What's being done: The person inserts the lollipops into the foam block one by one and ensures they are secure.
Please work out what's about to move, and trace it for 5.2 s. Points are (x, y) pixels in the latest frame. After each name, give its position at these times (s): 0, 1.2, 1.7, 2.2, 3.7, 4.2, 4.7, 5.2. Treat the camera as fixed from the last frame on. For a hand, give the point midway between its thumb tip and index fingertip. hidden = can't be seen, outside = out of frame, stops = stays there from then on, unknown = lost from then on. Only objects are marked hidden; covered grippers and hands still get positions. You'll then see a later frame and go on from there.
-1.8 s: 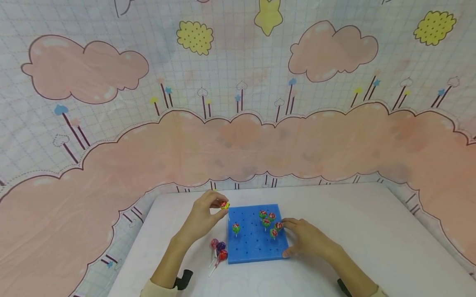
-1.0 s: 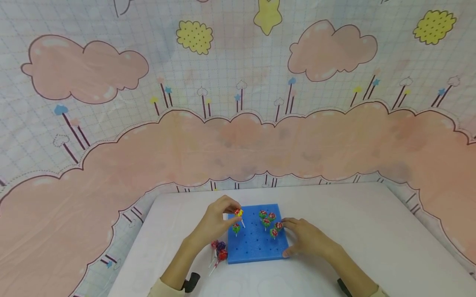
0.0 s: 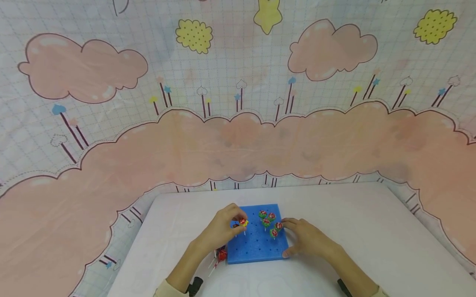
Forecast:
pink lollipop: hidden hidden hidden hidden (213, 243) (211, 235) (213, 221) (239, 203)
left hand: (242, 225) (242, 228) (243, 230) (243, 229) (213, 242) (210, 241) (213, 223) (238, 208)

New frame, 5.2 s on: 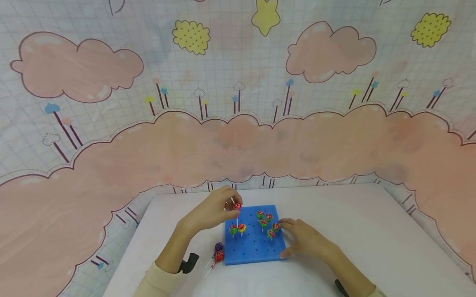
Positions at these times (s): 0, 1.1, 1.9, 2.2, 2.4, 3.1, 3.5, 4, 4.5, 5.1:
pink lollipop: (237, 207) (249, 219) (248, 223) (247, 223) (248, 224) (249, 228) stops
left hand: (236, 211) (248, 222) (247, 225) (246, 225) (247, 226) (247, 231) (248, 232) (238, 219) (218, 235) (217, 249)

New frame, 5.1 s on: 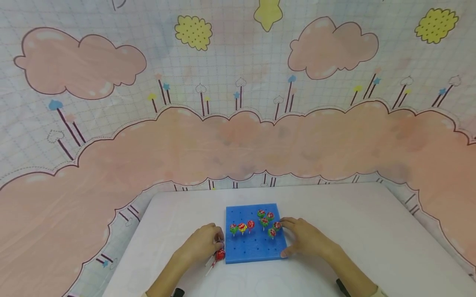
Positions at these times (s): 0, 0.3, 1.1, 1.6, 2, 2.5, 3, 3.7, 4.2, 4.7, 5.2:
purple lollipop: (219, 241) (219, 241) (217, 240) (215, 240) (212, 236) (234, 227) (241, 224) (243, 228) (242, 229) (242, 229) (243, 234)
left hand: (219, 244) (219, 244) (218, 245) (216, 245) (214, 240) (233, 229) (240, 226) (241, 230) (241, 231) (240, 231) (241, 235)

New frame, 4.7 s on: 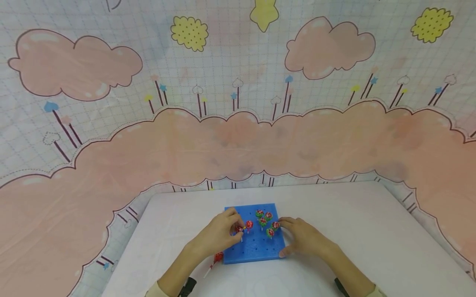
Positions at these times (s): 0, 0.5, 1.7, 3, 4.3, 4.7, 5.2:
red lollipop: (219, 257) (219, 257) (219, 257) (218, 250) (236, 226) (241, 225) (247, 225)
left hand: (238, 231) (239, 236) (223, 232) (216, 253) (234, 229) (240, 227) (246, 227)

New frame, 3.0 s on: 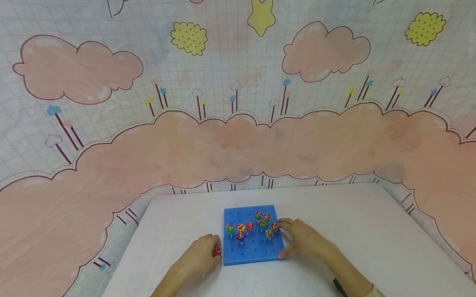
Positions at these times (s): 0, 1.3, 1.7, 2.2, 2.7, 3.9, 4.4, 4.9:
red lollipop: (217, 251) (235, 227) (240, 226) (245, 226) (248, 227) (251, 229) (253, 232) hidden
left hand: (216, 254) (234, 229) (239, 228) (245, 228) (248, 230) (250, 231) (252, 234) unknown

